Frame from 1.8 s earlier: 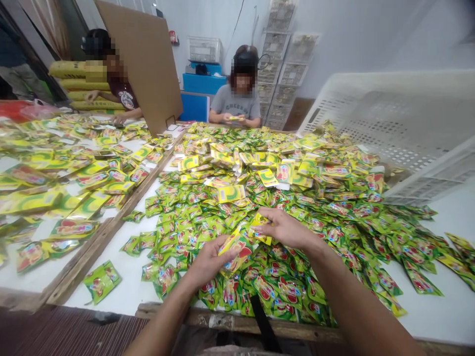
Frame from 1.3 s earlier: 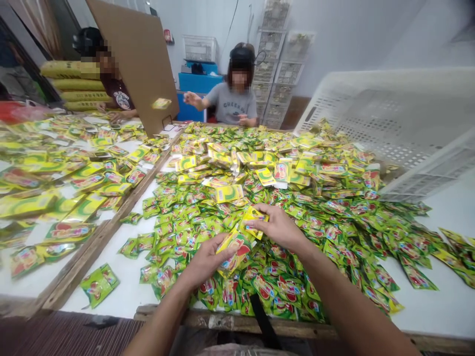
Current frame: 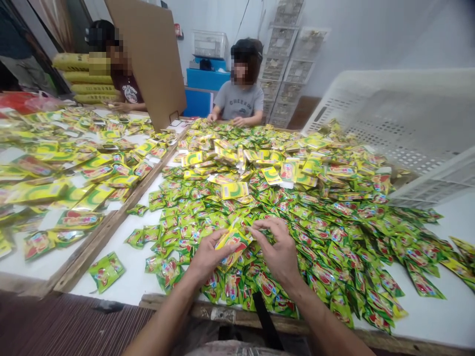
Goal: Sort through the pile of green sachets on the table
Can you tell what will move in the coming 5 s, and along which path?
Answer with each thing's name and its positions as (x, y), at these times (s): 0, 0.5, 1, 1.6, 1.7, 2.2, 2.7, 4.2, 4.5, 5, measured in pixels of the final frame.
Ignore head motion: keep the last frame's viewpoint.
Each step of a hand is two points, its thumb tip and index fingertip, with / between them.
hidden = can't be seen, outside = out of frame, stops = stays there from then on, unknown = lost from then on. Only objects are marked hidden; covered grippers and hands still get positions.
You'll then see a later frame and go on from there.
small yellow carton: (232, 245) (227, 254) hidden hidden hidden hidden hidden hidden hidden hidden
small yellow carton: (234, 190) (234, 190) (225, 190) (211, 232) (213, 235) (216, 249) (234, 255) (230, 261) (229, 262) (234, 262)
yellow sachet: hidden hidden hidden hidden hidden (238, 235) (258, 234) hidden hidden hidden
left hand: (239, 245)/(239, 235) (237, 249)/(238, 243) (166, 194)/(152, 187) (216, 225)/(212, 218) (218, 227)/(214, 220) (224, 245)/(224, 235) (242, 248)/(240, 241) (239, 252)/(237, 241) (238, 254)/(238, 244) (243, 251)/(241, 240)
right hand: (253, 228)/(251, 226) (234, 247)/(232, 235) (232, 197)/(227, 179) (247, 202)/(244, 192) (252, 195)/(249, 194) (237, 226)/(236, 228) (254, 231)/(260, 235) (252, 238)/(262, 244) (248, 242)/(258, 246) (249, 242)/(252, 248)

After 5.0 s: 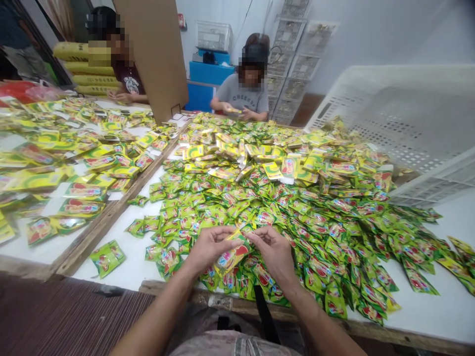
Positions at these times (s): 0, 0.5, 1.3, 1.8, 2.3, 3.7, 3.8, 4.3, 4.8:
small yellow carton: (232, 253) (226, 257) (88, 175) stops
small yellow carton: hidden hidden (268, 174) (213, 229) (225, 237) (221, 245) (219, 241) (225, 245) (226, 249)
yellow sachet: hidden hidden hidden hidden hidden (250, 254) (251, 249) (251, 222) (244, 230)
left hand: (241, 242)/(239, 232) (236, 236)/(236, 231) (217, 204)/(203, 181) (216, 227)/(214, 220) (227, 233)/(229, 227) (224, 238)/(224, 231) (221, 237)/(220, 230) (226, 239)/(227, 233) (226, 240)/(230, 234)
right hand: (247, 233)/(250, 240) (235, 239)/(234, 231) (277, 179)/(270, 180) (252, 219)/(244, 210) (254, 223)/(252, 217) (251, 240)/(256, 234) (250, 253)/(258, 243) (258, 224)/(260, 217) (249, 231)/(251, 228)

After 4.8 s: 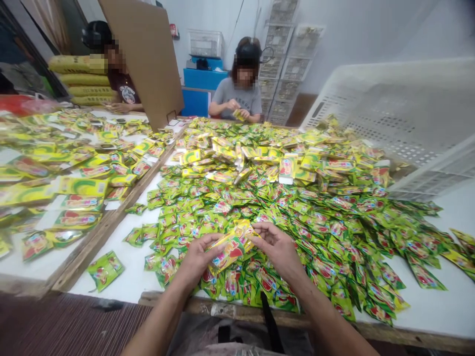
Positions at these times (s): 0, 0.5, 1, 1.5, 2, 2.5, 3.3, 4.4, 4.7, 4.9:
small yellow carton: (226, 253) (230, 248) (231, 246) (229, 253) (230, 253) (181, 231) (88, 188) stops
small yellow carton: (286, 169) (286, 169) (286, 169) (286, 169) (286, 169) (289, 165) (243, 225) (233, 224) (226, 216) (223, 215)
left hand: (226, 244)/(229, 238) (230, 241)/(232, 237) (228, 241)/(230, 237) (232, 243)/(234, 241) (238, 243)/(241, 236) (173, 185)/(154, 175) (239, 228)/(238, 221) (231, 221)/(232, 218) (224, 213)/(223, 210) (221, 212)/(219, 209)
right hand: (248, 234)/(251, 230) (249, 238)/(248, 237) (254, 233)/(250, 234) (236, 253)/(238, 250) (232, 237)/(231, 240) (280, 168)/(295, 166) (256, 206)/(257, 202) (244, 212)/(246, 207) (250, 231)/(247, 209) (254, 227)/(245, 221)

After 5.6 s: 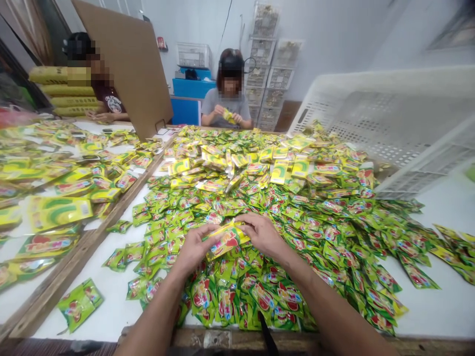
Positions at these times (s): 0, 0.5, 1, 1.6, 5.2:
small yellow carton: (223, 240) (222, 237) (220, 233) (53, 185) hidden
left hand: (223, 235)/(224, 231) (222, 231)/(222, 229) (222, 229)/(218, 220) (105, 187)/(59, 177) unknown
right hand: (243, 226)/(235, 223) (232, 230)/(235, 211) (229, 232)/(231, 207) (234, 189)/(221, 182) (204, 185)/(212, 177)

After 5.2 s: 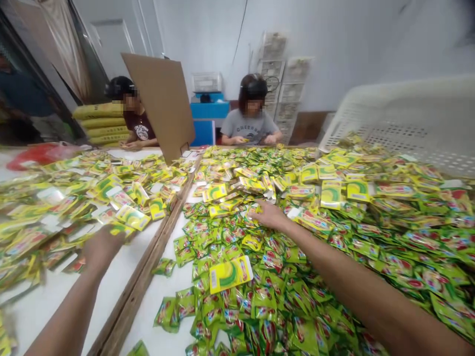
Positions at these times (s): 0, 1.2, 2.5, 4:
small yellow carton: (231, 274) outside outside outside
yellow sachet: (252, 242) outside (309, 329) hidden
right hand: (249, 216)/(254, 205) outside (312, 325)/(312, 317) outside

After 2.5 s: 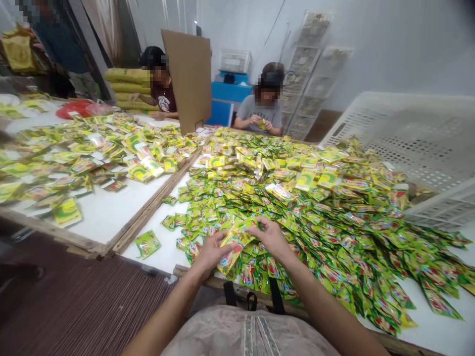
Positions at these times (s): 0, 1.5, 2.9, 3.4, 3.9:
small yellow carton: (231, 253) (250, 276) (241, 253) (243, 234) hidden
left hand: (239, 245)/(238, 233) (266, 270)/(265, 263) (252, 237)/(251, 234) (251, 228)/(252, 226) unknown
right hand: (249, 227)/(252, 228) (270, 266)/(262, 257) (249, 242)/(250, 236) (248, 228)/(246, 232) (254, 200)/(247, 199)

